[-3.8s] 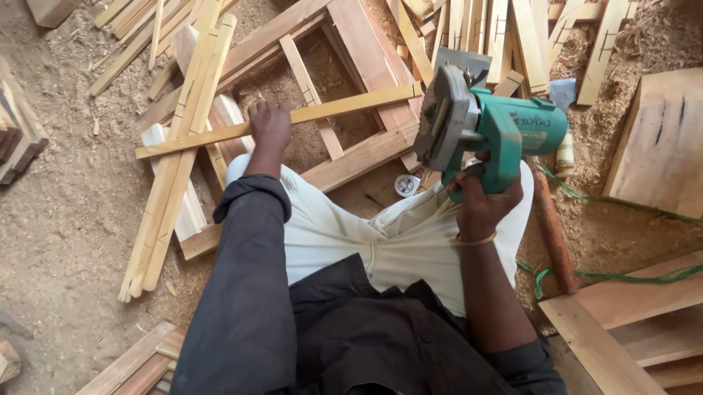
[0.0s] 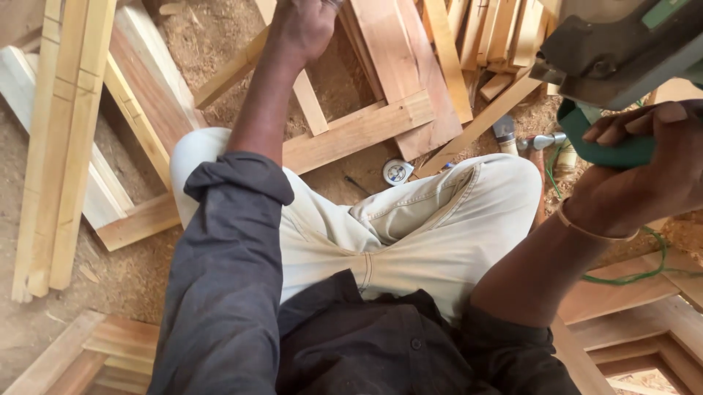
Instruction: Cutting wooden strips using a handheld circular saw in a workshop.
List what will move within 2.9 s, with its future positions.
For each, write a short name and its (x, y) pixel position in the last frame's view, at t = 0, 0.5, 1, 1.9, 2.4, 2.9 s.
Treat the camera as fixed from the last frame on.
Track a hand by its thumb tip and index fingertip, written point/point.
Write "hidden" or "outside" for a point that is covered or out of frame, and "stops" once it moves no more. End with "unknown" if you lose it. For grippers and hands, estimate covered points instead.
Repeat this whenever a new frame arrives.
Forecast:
green handheld circular saw: (621, 66) (631, 69) (652, 72) (571, 78) (538, 73) (527, 80)
long yellowish wooden strip: (244, 61) (176, 59) (276, 17) (342, 32) hidden hidden
left hand: outside outside outside (330, 47)/(309, 15) unknown
right hand: (667, 111)/(643, 137) (657, 132)/(631, 155) (682, 143)/(674, 142) (560, 116)/(597, 95) (536, 102)/(547, 83) (539, 86)/(546, 71)

